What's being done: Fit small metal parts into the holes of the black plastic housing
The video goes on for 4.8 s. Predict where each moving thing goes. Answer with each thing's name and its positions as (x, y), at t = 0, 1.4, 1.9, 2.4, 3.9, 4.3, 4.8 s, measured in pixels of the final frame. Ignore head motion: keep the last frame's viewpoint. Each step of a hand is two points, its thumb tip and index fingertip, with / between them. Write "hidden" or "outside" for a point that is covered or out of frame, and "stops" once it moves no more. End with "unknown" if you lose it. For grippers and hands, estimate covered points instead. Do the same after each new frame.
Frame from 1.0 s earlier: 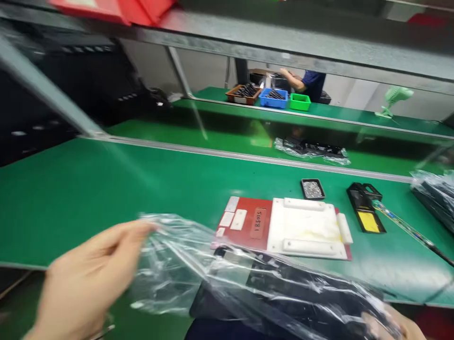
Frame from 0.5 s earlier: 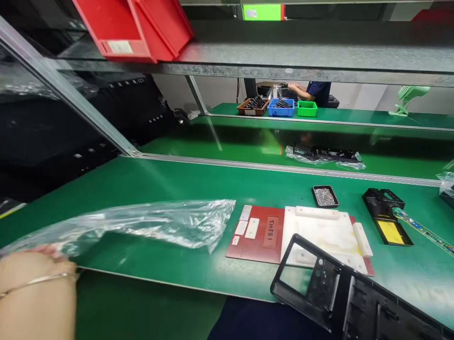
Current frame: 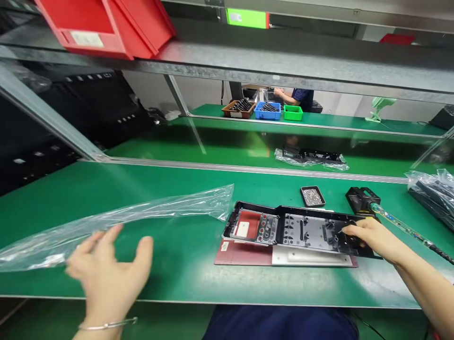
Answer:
long black plastic housing: (297, 231) hidden (265, 228) stops
right hand: (345, 226)/(360, 239) (305, 198)/(306, 192) (306, 201)/(309, 200) (306, 202)/(311, 201) (310, 202)/(314, 202) (304, 217)/(298, 218) (317, 201)/(312, 202)

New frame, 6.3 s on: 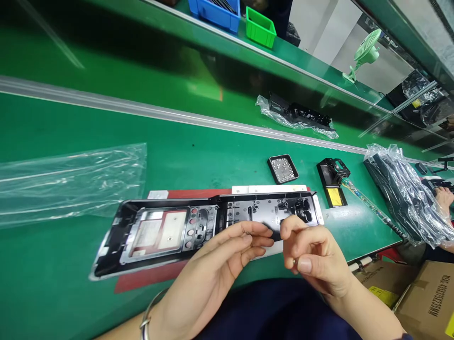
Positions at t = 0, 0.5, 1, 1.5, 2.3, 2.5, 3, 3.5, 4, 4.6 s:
small metal insert: (294, 262) (305, 253) (293, 207) (287, 204) stops
small metal insert: hidden hidden hidden hidden hidden hidden (254, 264) (257, 298) (258, 279) (274, 257)
left hand: (259, 234)/(264, 228) (252, 246)/(261, 248) (260, 268)/(270, 286) (260, 268)/(272, 290) (259, 271)/(273, 294) (261, 270)/(274, 288) (255, 264)/(281, 252) (264, 300)/(296, 270) (244, 294)/(288, 259) (241, 285)/(277, 253)
right hand: (295, 273)/(298, 257) (305, 255)/(301, 254) (297, 208)/(291, 209) (290, 203)/(286, 205) (291, 213)/(286, 206) (293, 214)/(287, 206) (280, 276)/(267, 275) (274, 297)/(263, 294) (273, 283)/(266, 284) (285, 270)/(284, 275)

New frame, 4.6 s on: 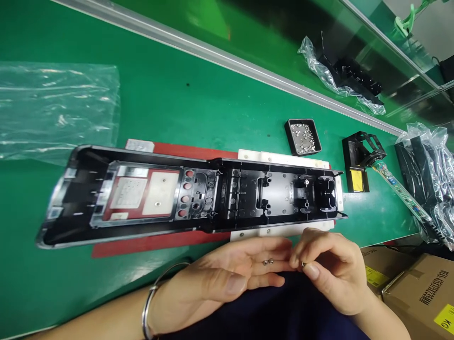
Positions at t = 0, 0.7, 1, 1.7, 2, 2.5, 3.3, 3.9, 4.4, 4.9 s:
small metal insert: (304, 265) (308, 207) (307, 202) (307, 203) (307, 204) (308, 203) (305, 206) stops
small metal insert: (270, 261) (267, 258) (267, 257) (267, 256) (267, 255) (266, 255) (261, 274) (269, 256) (286, 254) (280, 254)
small metal insert: (265, 263) (262, 259) (261, 258) (261, 258) (261, 258) (261, 258) (260, 273) (253, 273) stops
left hand: (246, 287)/(293, 242) (250, 275)/(290, 245) (249, 283)/(291, 253) (250, 277)/(289, 254) (251, 283)/(289, 256) (252, 279)/(289, 253) (229, 308)/(294, 242) (222, 309)/(291, 241) (224, 308)/(288, 242) (238, 299)/(292, 241)
right hand: (302, 266)/(302, 273) (316, 211)/(309, 213) (312, 205)/(306, 208) (314, 209)/(314, 208) (317, 221)/(310, 213) (310, 220)/(308, 207) (282, 266)/(266, 264) (282, 265)/(271, 256) (293, 253)/(285, 254) (292, 250)/(284, 256)

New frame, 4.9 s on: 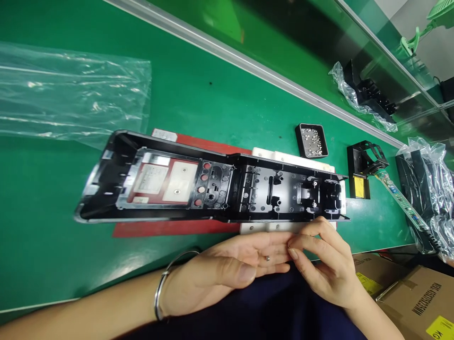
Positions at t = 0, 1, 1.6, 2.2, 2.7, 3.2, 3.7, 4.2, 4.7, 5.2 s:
small metal insert: (289, 247) (285, 181) (281, 179) stops
small metal insert: (267, 258) hidden (261, 254) (258, 253) (259, 252) (264, 259) (265, 257) (271, 255) (272, 254) (281, 208)
right hand: (299, 246)/(292, 250) (292, 180)/(287, 184) (288, 176)/(281, 181) (298, 188)/(282, 179) (304, 196)/(290, 183) (282, 262)/(273, 261) (277, 257)/(267, 255) (281, 256)/(275, 259) (281, 252)/(273, 259) (289, 208)/(281, 210)

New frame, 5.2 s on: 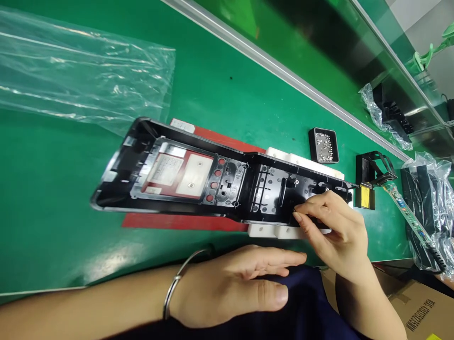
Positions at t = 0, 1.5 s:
right hand: (301, 212)/(295, 214) (300, 226)/(290, 207)

